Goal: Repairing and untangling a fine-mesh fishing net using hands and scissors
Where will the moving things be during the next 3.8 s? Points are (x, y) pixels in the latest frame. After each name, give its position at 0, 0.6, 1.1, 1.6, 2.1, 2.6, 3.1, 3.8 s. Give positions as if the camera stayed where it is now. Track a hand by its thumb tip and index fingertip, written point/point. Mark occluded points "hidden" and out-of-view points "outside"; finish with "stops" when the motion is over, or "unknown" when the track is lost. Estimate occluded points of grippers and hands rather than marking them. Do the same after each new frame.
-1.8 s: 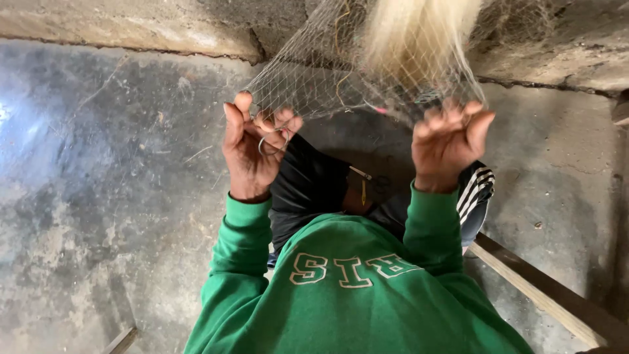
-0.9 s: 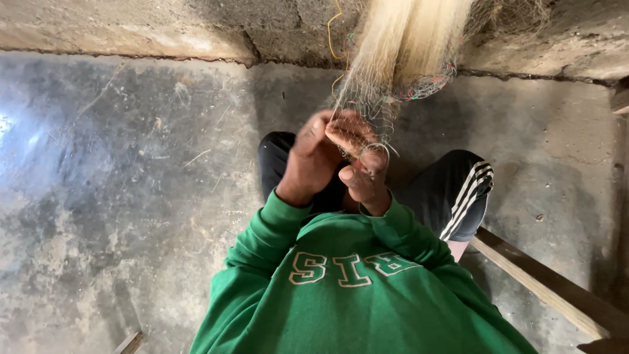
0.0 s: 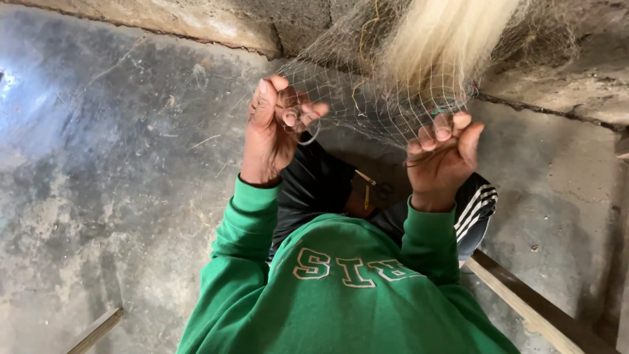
cream fine-mesh fishing net: (413, 67) (404, 74) (429, 64) (436, 67) (439, 68) (424, 64) (424, 67) (427, 77)
left hand: (264, 88)/(285, 82) (267, 99)/(289, 95) (294, 87)/(310, 96) (349, 144)/(346, 126) (327, 132)/(337, 124) (298, 102)/(327, 107) (269, 103)/(296, 107) (257, 82)/(275, 74)
right hand: (480, 131)/(462, 116) (492, 161)/(485, 143) (418, 151)/(403, 140) (340, 146)/(337, 120) (343, 150)/(337, 125) (343, 146)/(334, 115) (417, 100)/(380, 72) (468, 167)/(458, 124)

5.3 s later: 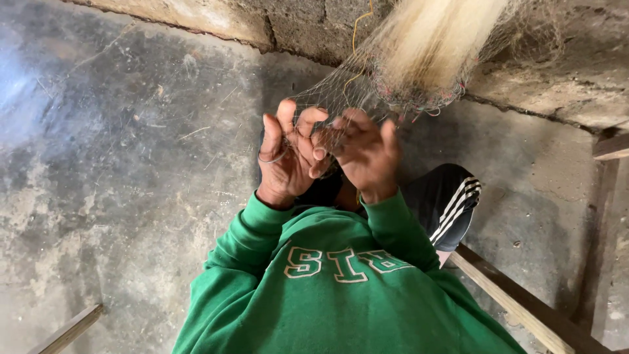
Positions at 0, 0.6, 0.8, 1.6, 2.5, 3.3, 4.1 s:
cream fine-mesh fishing net: (418, 64) (411, 65) (415, 68) (430, 63) (429, 60) (431, 63) (427, 67)
left hand: (266, 119)/(291, 105) (202, 94)/(235, 64) (211, 77)/(249, 56) (333, 110)/(374, 113) (239, 94)/(265, 78) (304, 109)/(332, 120) (285, 114)/(305, 105)
right hand: (393, 127)/(350, 109) (490, 115)/(483, 94) (501, 145)/(499, 129) (399, 161)/(363, 141) (463, 102)/(440, 73) (408, 166)/(384, 123) (412, 142)/(393, 109)

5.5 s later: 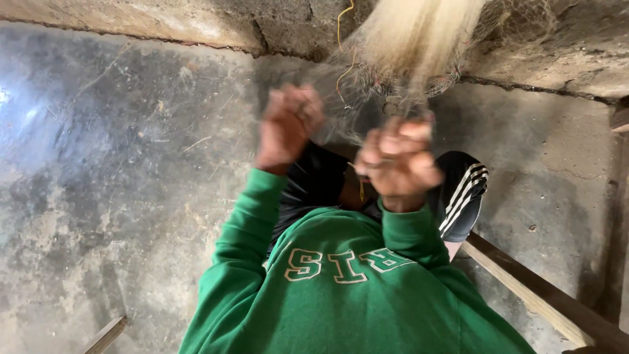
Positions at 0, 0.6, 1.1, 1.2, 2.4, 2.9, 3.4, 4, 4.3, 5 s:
left hand: (275, 96)/(293, 94) (313, 96)/(354, 107) (276, 110)/(308, 103) (278, 107)/(307, 102) (295, 125)/(304, 115) (291, 121)/(303, 116) (298, 125)/(312, 123) (294, 121)/(313, 122) (291, 117)/(313, 122) (295, 127)/(306, 124)
right hand: (430, 161)/(417, 130) (415, 167)/(404, 142) (408, 144)/(401, 140) (419, 140)/(410, 139) (341, 137)/(339, 137) (341, 144)/(335, 130) (344, 126)/(344, 124) (344, 143)/(333, 129) (346, 133)/(345, 133) (359, 134)/(358, 137)

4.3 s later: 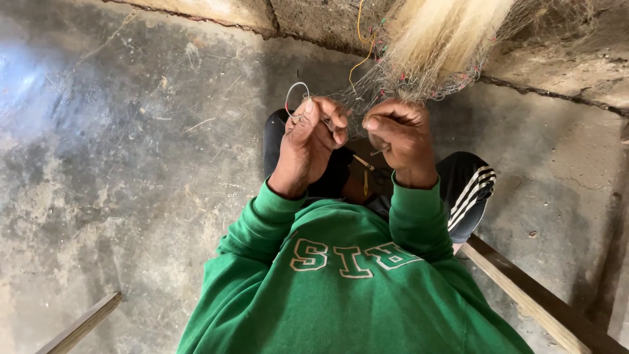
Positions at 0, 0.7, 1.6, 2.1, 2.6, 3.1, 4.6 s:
cream fine-mesh fishing net: (432, 57) (430, 58) (426, 61) (428, 60) (442, 43) (450, 26) (458, 26)
left hand: (313, 102)/(334, 109) (315, 113)/(326, 111) (302, 108)/(320, 108) (292, 102)/(315, 108) (345, 98)/(343, 80) (404, 88)/(404, 93) (406, 59)/(383, 24)
right hand: (367, 124)/(365, 123) (381, 125)/(379, 129) (384, 119)/(378, 130) (374, 126)/(368, 130) (433, 99)/(425, 93) (406, 99)/(395, 92) (426, 113)/(420, 110)

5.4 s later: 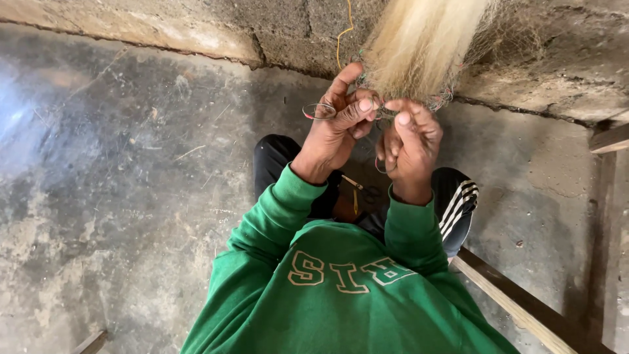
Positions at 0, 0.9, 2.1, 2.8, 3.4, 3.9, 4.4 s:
cream fine-mesh fishing net: (417, 61) (411, 72) (410, 74) (411, 76) (417, 73) (418, 65) (419, 61)
left hand: (371, 106)/(362, 70) (367, 118)/(350, 75) (362, 119)/(350, 81) (361, 121)/(351, 108) (349, 122)/(345, 98) (357, 120)/(340, 104) (353, 122)/(340, 112)
right hand: (399, 115)/(389, 108) (375, 127)/(375, 128) (387, 135)/(385, 135) (387, 130)/(382, 127) (373, 143)/(375, 143) (364, 138)/(365, 135) (360, 129)/(361, 125)

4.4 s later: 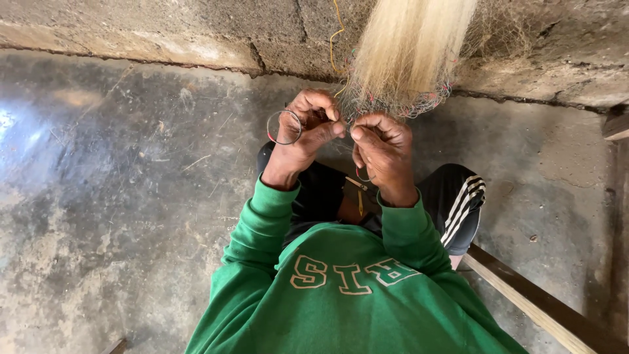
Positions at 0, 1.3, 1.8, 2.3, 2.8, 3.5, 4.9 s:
cream fine-mesh fishing net: (406, 61) (402, 63) (400, 63) (401, 59) (400, 57) (391, 73) (395, 60)
blue-handled scissors: (369, 190) (369, 190) (369, 190) (369, 190) (369, 190) (369, 190) (357, 187)
left hand: (343, 126)/(330, 117) (328, 131)/(316, 103) (319, 131)/(308, 98) (319, 133)/(308, 105) (312, 125)/(303, 96) (320, 123)/(307, 100) (305, 119)/(292, 95)
right hand: (353, 132)/(353, 128) (354, 138)/(355, 134) (346, 143)/(347, 143) (364, 141)/(356, 141) (369, 158)/(369, 166) (376, 184)/(377, 183) (363, 188)/(366, 184)

